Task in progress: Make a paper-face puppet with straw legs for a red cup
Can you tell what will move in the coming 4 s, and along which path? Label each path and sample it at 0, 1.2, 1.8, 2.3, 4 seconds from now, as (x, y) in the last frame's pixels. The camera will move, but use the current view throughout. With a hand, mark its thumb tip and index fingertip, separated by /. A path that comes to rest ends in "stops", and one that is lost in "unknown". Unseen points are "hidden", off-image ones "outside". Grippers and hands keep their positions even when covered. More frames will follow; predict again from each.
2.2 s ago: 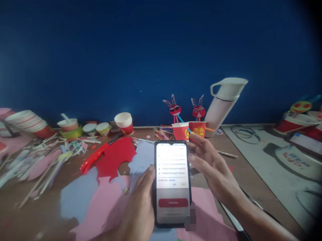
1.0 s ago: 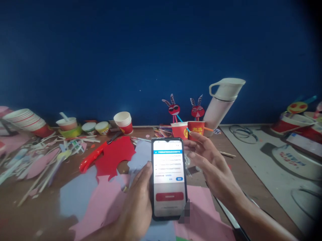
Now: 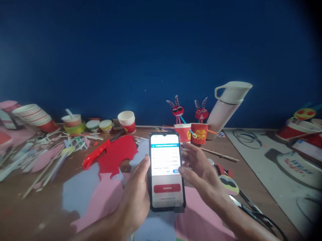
black smartphone: (167, 171) (163, 166) (158, 158) (150, 141) (149, 121)
left hand: (149, 155)/(159, 151) (147, 152)/(156, 148) (142, 147)/(153, 144) (138, 133)/(144, 133) (140, 117)/(142, 116)
right hand: (180, 163)/(182, 144) (184, 162)/(183, 146) (188, 160)/(186, 145) (195, 156)/(190, 144) (199, 153)/(193, 143)

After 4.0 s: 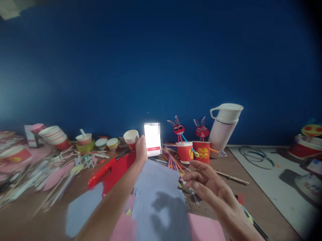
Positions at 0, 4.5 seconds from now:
black smartphone: (152, 139) (149, 149)
left hand: (144, 135)/(146, 134) (131, 218)/(138, 213)
right hand: (195, 176)/(191, 164) outside

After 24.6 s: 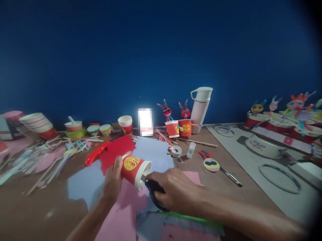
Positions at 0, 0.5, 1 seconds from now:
black-handled scissors: (150, 185) (156, 181) (146, 185)
left hand: (123, 155)/(131, 155) (120, 155)/(129, 153) (116, 155)/(126, 151)
right hand: (157, 192)/(148, 187) (151, 183)/(146, 183) (151, 188)/(142, 182)

